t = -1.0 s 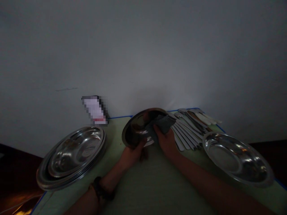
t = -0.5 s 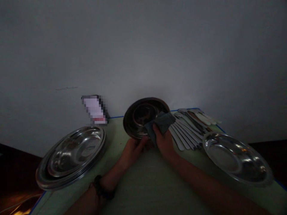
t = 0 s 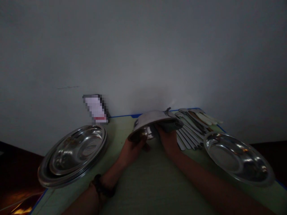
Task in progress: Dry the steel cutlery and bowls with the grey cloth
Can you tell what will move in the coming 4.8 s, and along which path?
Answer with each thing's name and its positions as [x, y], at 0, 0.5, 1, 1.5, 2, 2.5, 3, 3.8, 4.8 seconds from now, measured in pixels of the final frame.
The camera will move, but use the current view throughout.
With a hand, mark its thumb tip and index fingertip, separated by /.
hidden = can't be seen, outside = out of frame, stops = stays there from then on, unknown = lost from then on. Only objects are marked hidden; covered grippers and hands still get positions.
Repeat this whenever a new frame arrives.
small steel bowl: [153, 125] [147, 123] [145, 124] [146, 125] [146, 124] [146, 127] [144, 125] [146, 124] [145, 128]
grey cloth: [169, 125] [164, 123] [162, 123] [164, 123] [163, 123] [162, 123] [160, 124] [162, 123] [160, 123]
left hand: [148, 138]/[149, 144] [143, 134]/[142, 141] [141, 131]/[143, 137] [139, 131]/[139, 140] [140, 132]/[142, 138] [145, 135]/[149, 146] [145, 133]/[147, 147] unknown
right hand: [156, 124]/[157, 120] [156, 124]/[155, 120] [155, 124]/[156, 120] [157, 123]/[158, 120] [155, 124]/[156, 120] [156, 124]/[157, 121] [154, 125]/[153, 124] [155, 124]/[154, 123] [153, 126]/[157, 120]

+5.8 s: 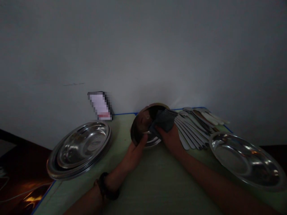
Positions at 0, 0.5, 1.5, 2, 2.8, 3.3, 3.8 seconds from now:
small steel bowl: [149, 125] [145, 130] [147, 124] [147, 128] [143, 128] [153, 135] [156, 136]
grey cloth: [164, 121] [160, 121] [161, 121] [165, 113] [151, 124] [150, 130] [153, 132]
right hand: [157, 125]/[162, 119] [157, 126]/[161, 121] [157, 124]/[160, 119] [162, 119]/[173, 110] [156, 131]/[152, 122] [148, 136]/[143, 126] [149, 137]/[147, 126]

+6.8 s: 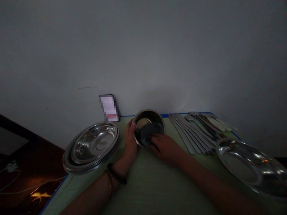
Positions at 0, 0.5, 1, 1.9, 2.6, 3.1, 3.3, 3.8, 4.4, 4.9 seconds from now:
small steel bowl: [149, 128] [148, 127] [150, 127] [156, 125] [151, 125] [155, 124] [156, 125] [154, 126] [153, 127] [160, 124]
grey cloth: [151, 133] [148, 133] [154, 130] [160, 128] [156, 129] [162, 128] [157, 130] [160, 126] [157, 128] [162, 127]
left hand: [133, 124]/[136, 118] [134, 124]/[136, 117] [137, 123]/[139, 117] [141, 123]/[143, 118] [142, 123]/[142, 119] [141, 125]/[140, 122] [145, 128]/[144, 122] unknown
right hand: [150, 147]/[149, 143] [147, 150]/[143, 139] [152, 143]/[151, 133] [153, 141]/[154, 131] [156, 143]/[151, 136] [158, 140]/[154, 135] [154, 143]/[151, 137] [158, 140]/[153, 137] [156, 141]/[151, 140] [159, 139]/[153, 135]

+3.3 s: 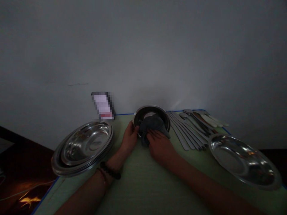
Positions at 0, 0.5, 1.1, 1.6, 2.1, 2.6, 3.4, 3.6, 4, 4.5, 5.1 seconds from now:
grey cloth: [153, 127] [156, 123] [153, 125] [157, 124] [159, 124] [155, 125] [152, 126] [156, 125] [153, 123] [155, 123] [156, 123]
right hand: [150, 140]/[146, 134] [153, 137]/[149, 135] [151, 138]/[146, 137] [155, 137]/[149, 132] [155, 136]/[151, 133] [152, 137]/[148, 136] [147, 141]/[146, 139] [149, 139]/[149, 136] stops

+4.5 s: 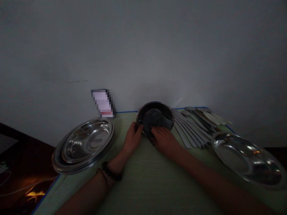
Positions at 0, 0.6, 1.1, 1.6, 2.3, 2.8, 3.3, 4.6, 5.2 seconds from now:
grey cloth: [156, 122] [157, 122] [161, 126] [162, 125] [158, 128] [161, 127] [161, 126] [162, 126] [156, 132]
left hand: [142, 125]/[142, 126] [144, 127]/[140, 126] [142, 129]/[139, 125] [146, 127]/[145, 128] [141, 122]/[141, 120] [142, 123]/[142, 122] [144, 127]/[137, 119] [144, 126]/[139, 121] [143, 124]/[140, 118]
right hand: [151, 137]/[149, 133] [151, 137]/[149, 133] [152, 137]/[152, 128] [153, 137]/[153, 129] [149, 139]/[145, 130] [152, 138]/[149, 129] [152, 136]/[149, 127] [151, 136]/[149, 127] [146, 145]/[140, 132]

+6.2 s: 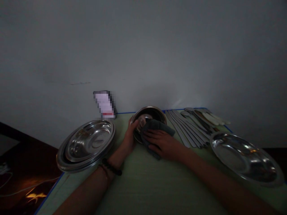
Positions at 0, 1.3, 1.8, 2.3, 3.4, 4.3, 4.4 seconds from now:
small steel bowl: [148, 125] hidden hidden [149, 127] [157, 135] stops
grey cloth: [156, 131] [153, 131] [152, 127] [154, 131] [166, 118] [160, 114] [160, 118]
right hand: [148, 148]/[142, 137] [148, 140]/[144, 136] [153, 134]/[149, 124] [164, 142]/[154, 140] [177, 114]/[171, 117] [187, 103]/[183, 109] [176, 107]/[171, 113]

